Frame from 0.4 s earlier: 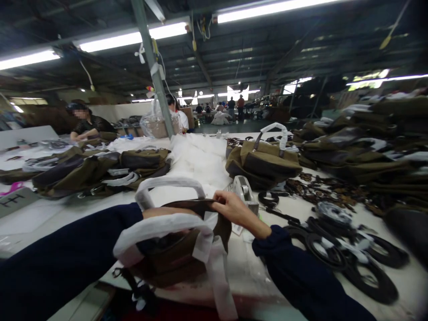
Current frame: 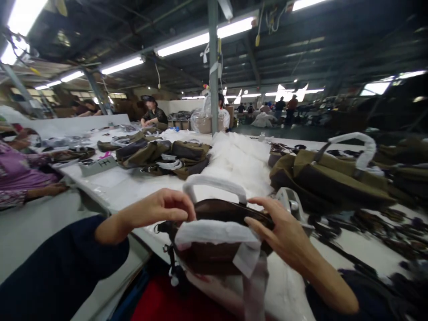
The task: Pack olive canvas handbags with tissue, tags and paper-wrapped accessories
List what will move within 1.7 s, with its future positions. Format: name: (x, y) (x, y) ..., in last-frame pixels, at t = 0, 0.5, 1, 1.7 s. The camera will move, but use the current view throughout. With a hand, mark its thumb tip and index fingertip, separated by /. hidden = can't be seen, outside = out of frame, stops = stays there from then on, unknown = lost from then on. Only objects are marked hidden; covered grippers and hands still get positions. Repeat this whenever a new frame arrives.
bundled dark shoulder strap: (175, 272) (174, 267) (127, 256) (184, 233)
left hand: (190, 211)/(194, 214) (176, 274)/(176, 259) (125, 249)/(131, 247) (186, 225)/(204, 230)
right hand: (252, 215)/(251, 201) (247, 215)/(245, 206) (251, 217)/(249, 206) (246, 213)/(245, 208)

